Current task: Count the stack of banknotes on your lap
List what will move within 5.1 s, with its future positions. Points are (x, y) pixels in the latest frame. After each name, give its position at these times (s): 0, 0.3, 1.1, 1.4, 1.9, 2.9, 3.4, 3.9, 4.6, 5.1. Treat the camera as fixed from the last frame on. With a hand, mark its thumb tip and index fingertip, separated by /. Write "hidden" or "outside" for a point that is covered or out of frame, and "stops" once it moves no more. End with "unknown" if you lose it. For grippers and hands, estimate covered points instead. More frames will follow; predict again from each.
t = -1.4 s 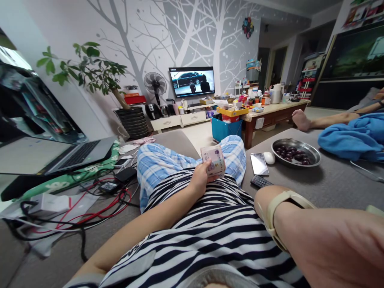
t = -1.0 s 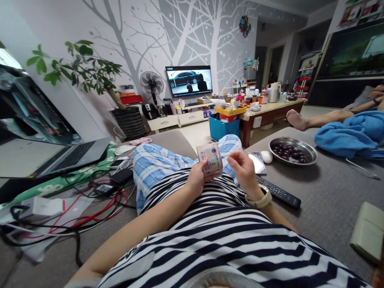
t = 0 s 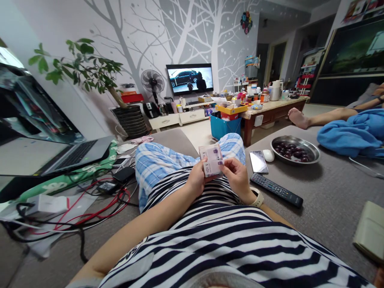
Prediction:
left hand: (206, 158)/(214, 159) (207, 158)/(214, 159) (208, 159)/(213, 159) (212, 161)/(215, 160) (210, 158)/(215, 159) (210, 157)/(215, 159) (210, 157)/(215, 159) (210, 157)/(216, 159) (210, 158)/(215, 159) (214, 160)/(217, 160)

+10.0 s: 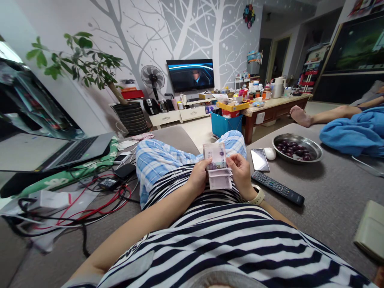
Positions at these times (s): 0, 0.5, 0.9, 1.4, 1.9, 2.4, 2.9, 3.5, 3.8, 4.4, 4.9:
right hand: (226, 158)/(228, 163) (226, 157)/(229, 165) (227, 157)/(229, 162) (227, 156)/(230, 162) (227, 157)/(229, 163) (227, 156)/(230, 162) (225, 157)/(227, 163) (220, 150)/(226, 154) (223, 156)/(227, 162) (222, 159)/(224, 161) (227, 155)/(224, 165)

